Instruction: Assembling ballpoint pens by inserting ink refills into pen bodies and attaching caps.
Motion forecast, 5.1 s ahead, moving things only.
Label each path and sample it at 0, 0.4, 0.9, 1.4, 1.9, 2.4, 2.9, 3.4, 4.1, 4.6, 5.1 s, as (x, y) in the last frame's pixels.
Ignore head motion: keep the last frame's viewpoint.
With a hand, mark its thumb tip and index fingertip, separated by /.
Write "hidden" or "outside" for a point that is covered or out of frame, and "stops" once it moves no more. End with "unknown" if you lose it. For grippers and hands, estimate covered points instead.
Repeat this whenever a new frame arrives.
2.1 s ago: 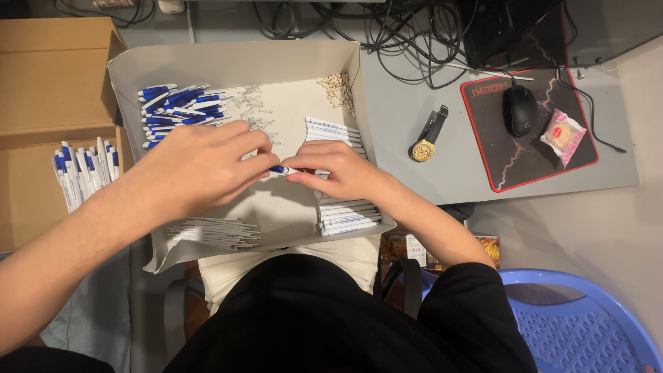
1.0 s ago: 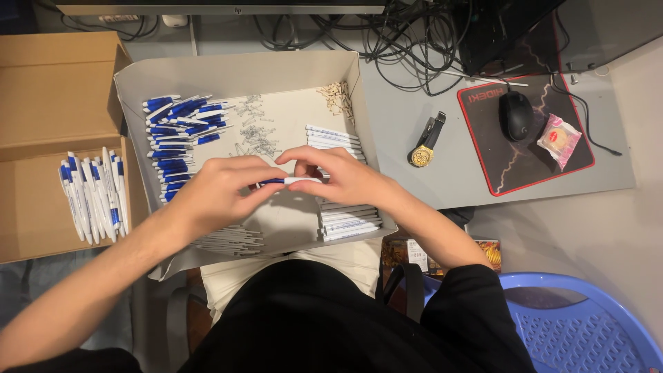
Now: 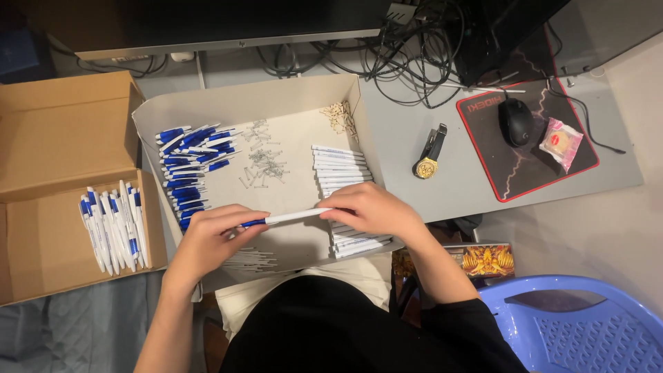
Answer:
left hand: (260, 227)/(271, 218) (263, 227)/(273, 217) (266, 227)/(275, 219) (271, 229)/(282, 221) stops
right hand: (323, 215)/(315, 214) (324, 213)/(322, 219) (323, 218)/(323, 218) (320, 216)/(336, 225) (319, 217)/(324, 223) (320, 219)/(318, 221) (318, 217)/(340, 228) (318, 217)/(323, 220) (321, 214)/(338, 224) (321, 217)/(321, 211) (321, 216)/(338, 224)

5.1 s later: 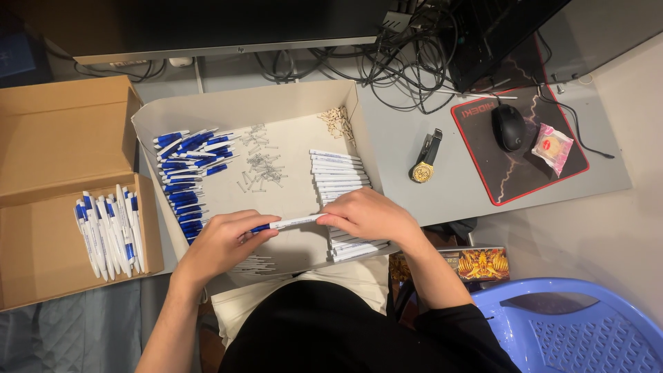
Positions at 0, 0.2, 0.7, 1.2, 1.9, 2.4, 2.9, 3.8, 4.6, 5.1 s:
white pen with blue grip: (284, 223) (284, 223) (285, 223) (284, 223) (285, 221) (283, 222) (284, 220) (283, 221) (297, 226) (182, 222)
left hand: (270, 233)/(282, 221) (271, 232)/(283, 221) (271, 229)/(283, 226) (273, 235)/(285, 222) (270, 228)/(284, 215) (271, 229)/(282, 218) (269, 226)/(282, 221) (270, 230)/(279, 221) (281, 233)/(289, 223) (190, 227)/(180, 219)
right hand: (319, 219)/(335, 226) (319, 219)/(331, 229) (322, 219)/(313, 215) (323, 213)/(331, 224) (320, 218)/(327, 226) (320, 216)/(329, 228) (321, 218)/(313, 219) (324, 218)/(316, 217) (340, 221)/(349, 238) (327, 233)/(330, 235)

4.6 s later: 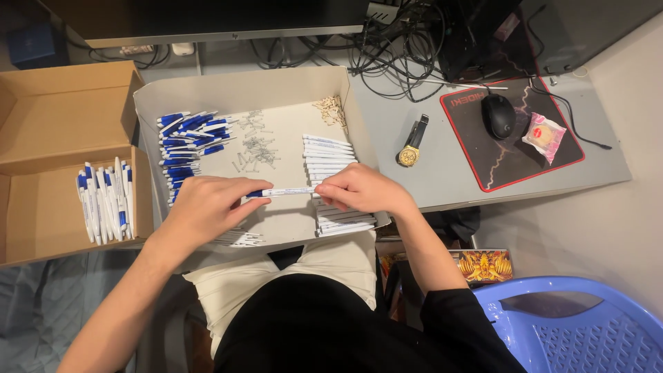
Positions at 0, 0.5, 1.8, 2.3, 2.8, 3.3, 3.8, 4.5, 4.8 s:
white pen with blue grip: (277, 192) (165, 176) hidden hidden hidden hidden hidden hidden hidden
thin white ink refill: hidden hidden hidden hidden hidden hidden (247, 230) (301, 188) (301, 188)
left hand: (261, 197)/(269, 188) (173, 182)/(163, 172) (110, 175)/(94, 156) (108, 163)/(98, 143) (237, 228)/(234, 226) (239, 243)/(233, 238) (241, 234)/(234, 233) (291, 197)/(286, 194) (287, 193)/(286, 184)
right hand: (318, 189)/(328, 207) (306, 201)/(311, 207) (312, 199)/(327, 209) (311, 195)/(325, 203) (313, 193)/(320, 203) (317, 196)/(321, 204) (316, 197)/(321, 205) (310, 186)/(322, 199) (316, 183)/(308, 190)

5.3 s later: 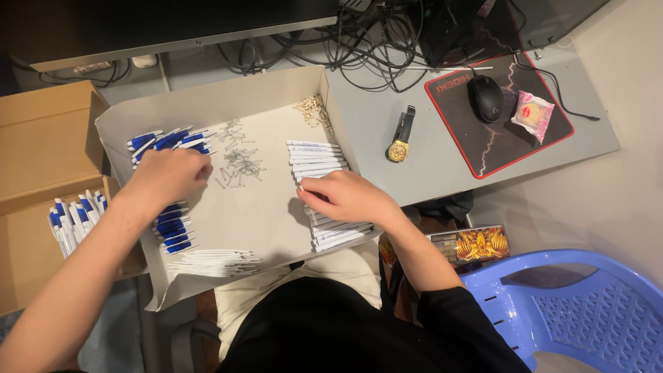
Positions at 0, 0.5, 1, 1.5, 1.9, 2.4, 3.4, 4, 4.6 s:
thin white ink refill: (301, 188) (302, 199) (303, 193) (301, 195) (301, 191) (305, 182) (312, 181) (314, 199) (317, 198)
small metal spring: hidden hidden hidden hidden (223, 153) (286, 171) hidden hidden hidden
left hand: (200, 186)/(201, 178) (186, 170)/(189, 170) (213, 185)/(214, 180) (216, 188)/(215, 187) (228, 161)/(222, 157) (272, 167)/(266, 174) (301, 190)/(292, 177) (279, 149)/(284, 140) (283, 143)/(286, 140)
right hand: (306, 194)/(312, 205) (300, 203)/(317, 205) (305, 193)/(305, 202) (302, 196)/(301, 203) (304, 191)/(298, 197) (309, 180)/(295, 185) (306, 185)/(303, 187) (306, 199)/(308, 199) (310, 201)/(310, 197)

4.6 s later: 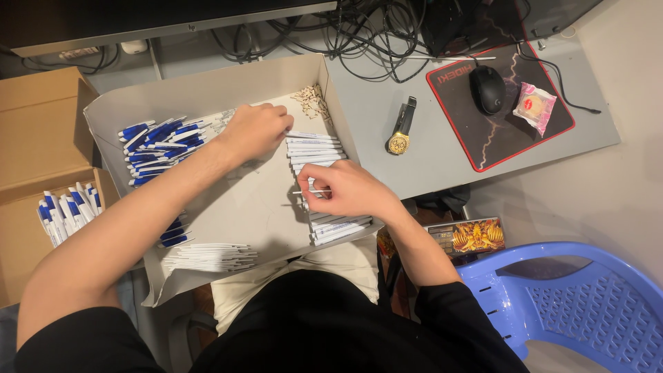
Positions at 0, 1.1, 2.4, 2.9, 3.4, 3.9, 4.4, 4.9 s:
thin white ink refill: (316, 192) (315, 152) hidden hidden hidden hidden hidden hidden
white pen barrel: (311, 136) (249, 154) (257, 162) (267, 179) (267, 183) (268, 183) (271, 183) (273, 178)
left hand: (281, 135)/(284, 131) (268, 155)/(275, 150) (267, 170)/(271, 161) (273, 186)/(274, 180) (273, 189)/(275, 185) stops
right hand: (309, 194)/(309, 191) (301, 155)/(297, 155) (319, 97)/(326, 111) (318, 95)/(319, 104) (321, 99)/(319, 109) (323, 100)/(317, 106) (321, 90)/(312, 99) (289, 143)/(280, 145)

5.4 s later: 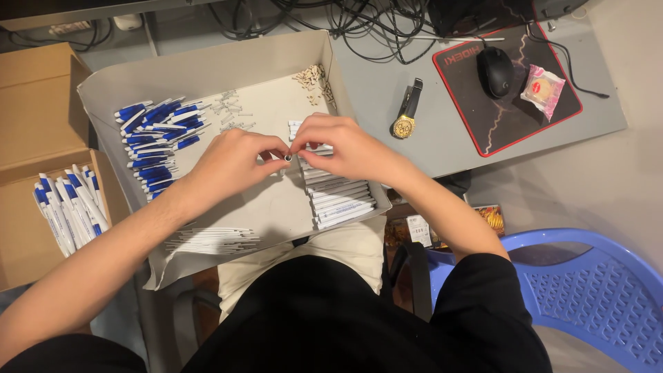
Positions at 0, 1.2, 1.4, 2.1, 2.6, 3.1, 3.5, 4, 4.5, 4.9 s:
left hand: (280, 165)/(284, 160) (281, 165)/(286, 160) (281, 166)/(285, 160) (282, 167)/(286, 161) (281, 167)/(286, 161) (281, 170)/(286, 162) (206, 131)/(206, 124) (165, 119)/(166, 121) (176, 122)/(172, 115) (181, 128)/(175, 116)
right hand: (301, 152)/(295, 155) (297, 153)/(288, 155) (296, 152)/(288, 155) (297, 153)/(287, 157) (298, 157)/(290, 160) (295, 160)/(288, 163) (294, 162)/(282, 158) (297, 165)/(285, 155) (298, 162)/(288, 155) (301, 164)/(290, 159)

